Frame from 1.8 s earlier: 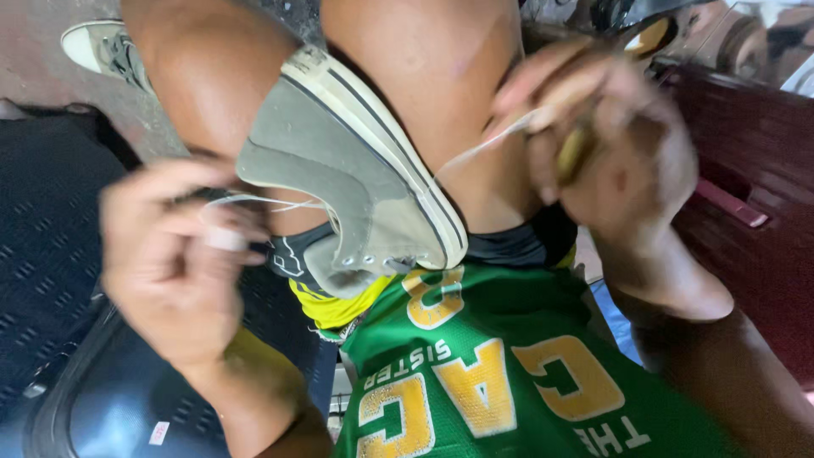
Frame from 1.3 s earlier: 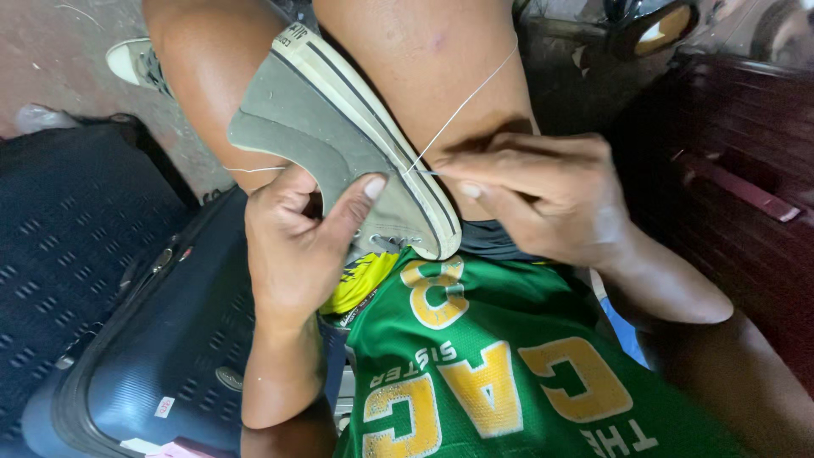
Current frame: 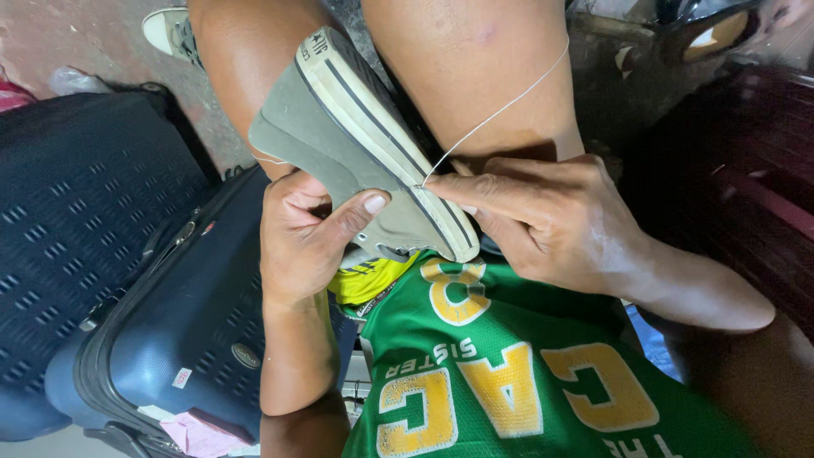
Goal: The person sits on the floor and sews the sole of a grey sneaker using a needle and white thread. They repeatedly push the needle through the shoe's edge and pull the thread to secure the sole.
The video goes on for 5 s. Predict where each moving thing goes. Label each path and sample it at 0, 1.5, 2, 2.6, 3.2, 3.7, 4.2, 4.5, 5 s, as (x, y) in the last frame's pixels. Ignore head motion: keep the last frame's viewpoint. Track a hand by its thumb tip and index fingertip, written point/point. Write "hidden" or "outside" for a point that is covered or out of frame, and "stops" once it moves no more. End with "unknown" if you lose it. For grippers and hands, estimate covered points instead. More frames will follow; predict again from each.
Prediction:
grey canvas sneaker: (362, 159) (383, 147) (380, 140) (378, 141) (377, 141) (349, 141) (360, 126) (361, 130) (364, 139)
wooden-handled sewing needle (awl): (426, 187) (450, 154) (447, 155) (461, 147) (474, 140) (523, 155) (468, 170) (465, 179) (471, 181)
white thread: (471, 132) (453, 140) (446, 149) (499, 95) (481, 115) (489, 133) (464, 152) (449, 173) (472, 147)
left hand: (384, 201)/(381, 182) (298, 199)/(303, 213) (363, 162)/(367, 152) (366, 175)/(375, 156) (373, 172)/(386, 149) (447, 227)/(422, 194) (436, 192)/(435, 179) (416, 209)/(398, 139) (486, 228)/(415, 115)
right hand: (479, 201)/(436, 176) (473, 159)/(468, 151) (471, 163)/(458, 163) (467, 175)/(454, 167) (472, 151)/(564, 140) (517, 167)/(601, 157) (486, 269)/(480, 178) (484, 183)/(499, 170) (508, 90)/(515, 87)

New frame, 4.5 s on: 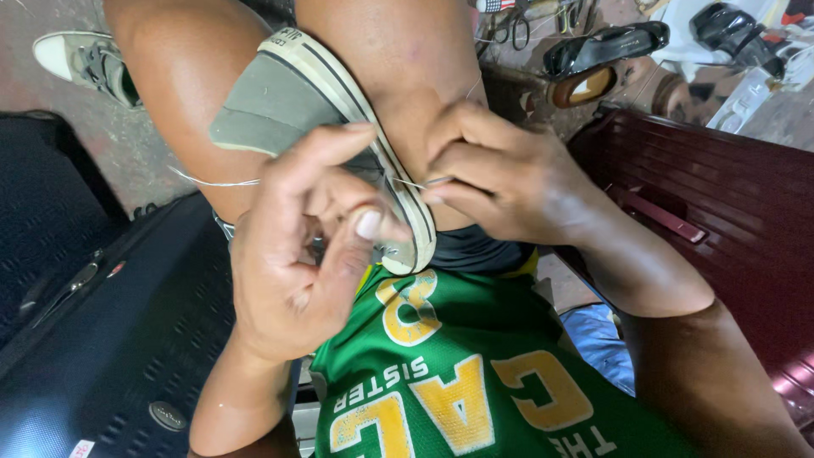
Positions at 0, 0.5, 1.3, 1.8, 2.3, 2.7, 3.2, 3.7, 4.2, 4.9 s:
grey canvas sneaker: (324, 127) (327, 136) (311, 134) (334, 152) (335, 151) (330, 148) (334, 146) (330, 149) (311, 151) (323, 156)
wooden-handled sewing needle (awl): (415, 186) (419, 188) (427, 192) (449, 195) (435, 177) (455, 189) (433, 183) (515, 90) (490, 113) (461, 138)
white thread: (401, 178) (421, 155) (397, 165) (397, 173) (258, 172) (403, 172) (416, 178) (473, 147) (391, 147) (398, 171)
left hand: (377, 204)/(360, 135) (438, 226)/(381, 106) (429, 223)/(363, 94) (310, 196)/(281, 213) (65, 166)/(55, 211) (320, 197)/(303, 183) (298, 188)/(264, 227) (306, 191)/(296, 191) (296, 188)/(249, 218) (291, 176)/(244, 224)
right hand: (432, 189)/(444, 177) (447, 107)/(454, 102) (472, 156)/(461, 129) (408, 223)/(418, 140) (369, 200)/(383, 121) (413, 236)/(418, 105) (425, 210)/(439, 171) (502, 107)/(485, 142) (449, 110)/(455, 143) (425, 154)/(442, 183)

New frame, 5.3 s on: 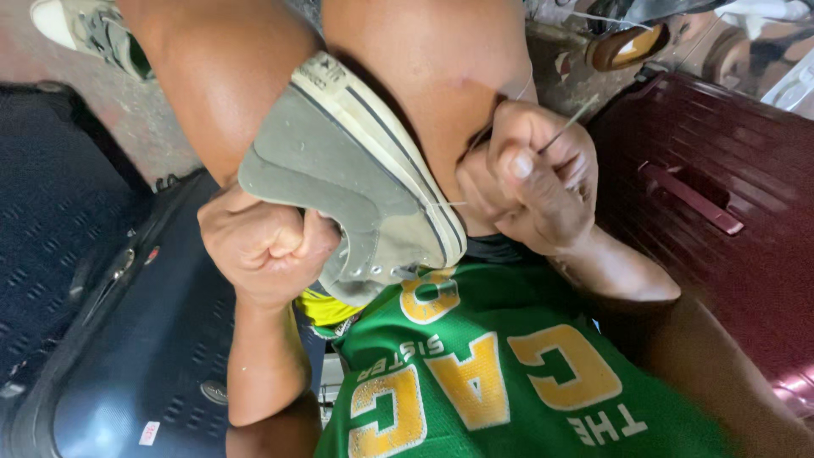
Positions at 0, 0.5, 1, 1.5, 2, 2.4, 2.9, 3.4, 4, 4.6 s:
grey canvas sneaker: (356, 176) (363, 175) (364, 172) (345, 186) (345, 184) (345, 183) (356, 173) (355, 168) (378, 190) (367, 183)
wooden-handled sewing needle (awl): (560, 132) (606, 137) (446, 195) (411, 214) (411, 210) (408, 211) (420, 195) hidden hidden (427, 189)
white thread: (450, 204) (496, 172) (496, 172) (496, 172) (496, 172) (496, 172) (496, 172) (496, 172) (496, 172) (429, 208)
left hand: (320, 195)/(277, 249) (98, 247)/(100, 235) (384, 202)/(374, 186) (365, 219)/(354, 192) (370, 218)/(360, 196) (373, 220)/(362, 197) (389, 205)/(376, 197) (385, 184)/(346, 219) (352, 211)/(342, 219) (315, 202)/(329, 200)
right hand: (515, 157)/(513, 187) (634, 95)/(594, 84) (477, 204)/(455, 182) (456, 217)/(423, 200) (458, 225)/(423, 200) (458, 222)/(425, 200) (471, 223)/(435, 188) (454, 207)/(430, 175) (445, 200)/(439, 177) (452, 198)/(445, 185)

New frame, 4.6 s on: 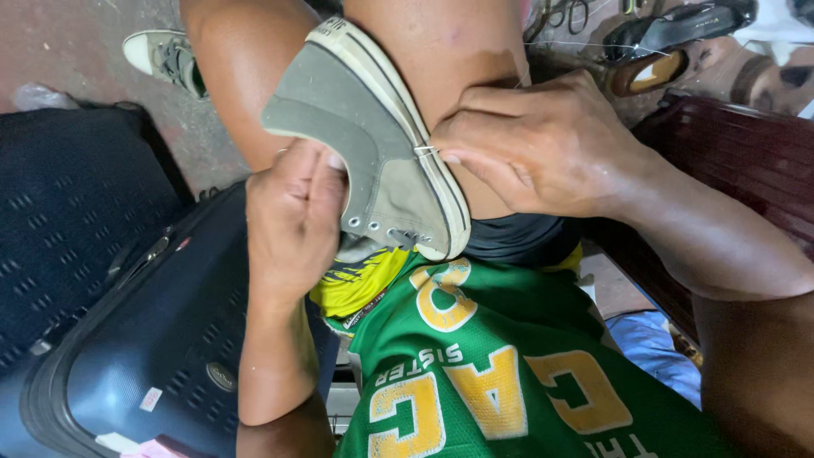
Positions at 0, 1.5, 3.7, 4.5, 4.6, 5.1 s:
grey canvas sneaker: (373, 142) (369, 135) (347, 131) (366, 137) (371, 141) (373, 144)
wooden-handled sewing needle (awl): (430, 150) (518, 108) hidden (482, 166) (471, 154) (442, 166)
white thread: (426, 150) (462, 127) (457, 139) (393, 158) (395, 156) (400, 161)
left hand: (323, 159)/(336, 160) (332, 171)/(325, 161) (456, 199)/(384, 89) (345, 180)/(334, 170) (348, 177)/(335, 173) (351, 175)/(331, 179)
right hand: (455, 161)/(448, 146) (516, 126)/(572, 125) (701, 16)/(684, 15) (463, 184)/(462, 119) (478, 164)/(477, 135) (466, 167)/(459, 157)

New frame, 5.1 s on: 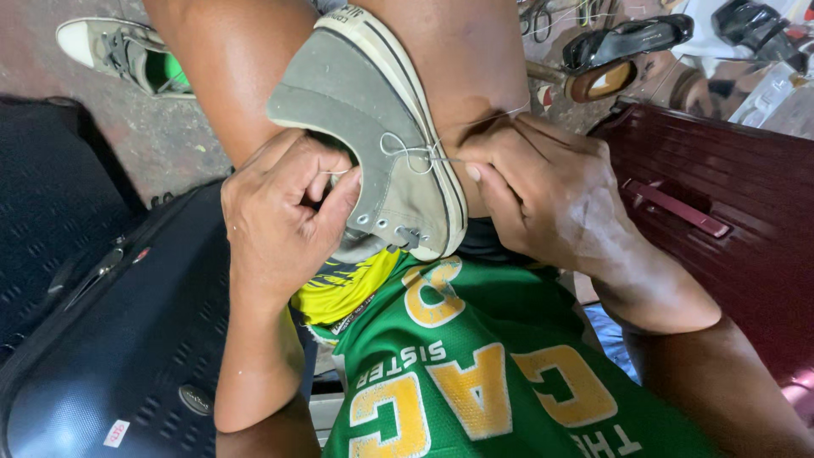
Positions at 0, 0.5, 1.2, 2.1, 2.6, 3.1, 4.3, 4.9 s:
grey canvas sneaker: (378, 137) (377, 135) (374, 134) (371, 133) (369, 140) (366, 139) (355, 144) (367, 133)
wooden-handled sewing needle (awl): (452, 159) (493, 115) (472, 156) (573, 122) (502, 90) (562, 49) (420, 156) (428, 140)
white thread: (413, 153) (459, 132) (307, 147) (484, 138) (442, 138) (452, 121) (524, 82) (524, 82)
left hand: (353, 170)/(334, 174) (354, 168)/(331, 175) (240, 169)/(242, 174) (340, 173)/(338, 168) (333, 175)/(327, 184) (347, 178)/(335, 185) (364, 173)/(359, 153) (385, 163)/(377, 152)
right hand: (476, 160)/(471, 150) (491, 153)/(497, 101) (418, 199)/(442, 91) (530, 139)/(532, 149) (472, 119)/(484, 140) (532, 70)/(520, 107) (460, 173)/(431, 140) (481, 180)/(444, 135)

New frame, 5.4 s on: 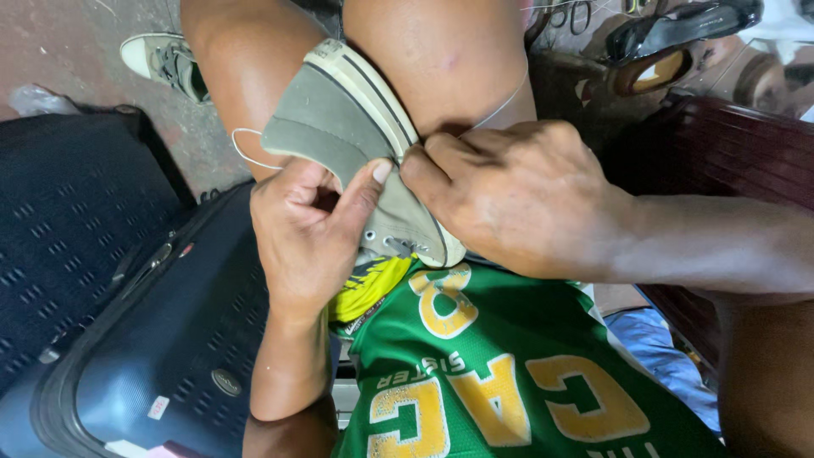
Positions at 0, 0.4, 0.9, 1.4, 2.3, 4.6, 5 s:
grey canvas sneaker: (360, 146) (376, 161) (374, 162) (372, 158) (377, 154) (353, 148) (352, 160)
wooden-handled sewing needle (awl): (423, 162) (425, 162) (427, 162) (416, 163) (503, 119) hidden (448, 199)
white thread: (496, 112) (496, 112) (331, 206) (412, 166) (457, 146) (460, 155) (429, 196)
left hand: (381, 168)/(362, 180) (349, 173)/(343, 192) (292, 178)/(310, 185) (343, 185)/(344, 195) (348, 185)/(340, 178) (461, 218)/(392, 113) (444, 209)/(398, 139)
right hand: (445, 195)/(429, 166) (449, 177)/(439, 157) (452, 172)/(441, 161) (448, 178)/(429, 154) (495, 134)/(553, 123) unknown

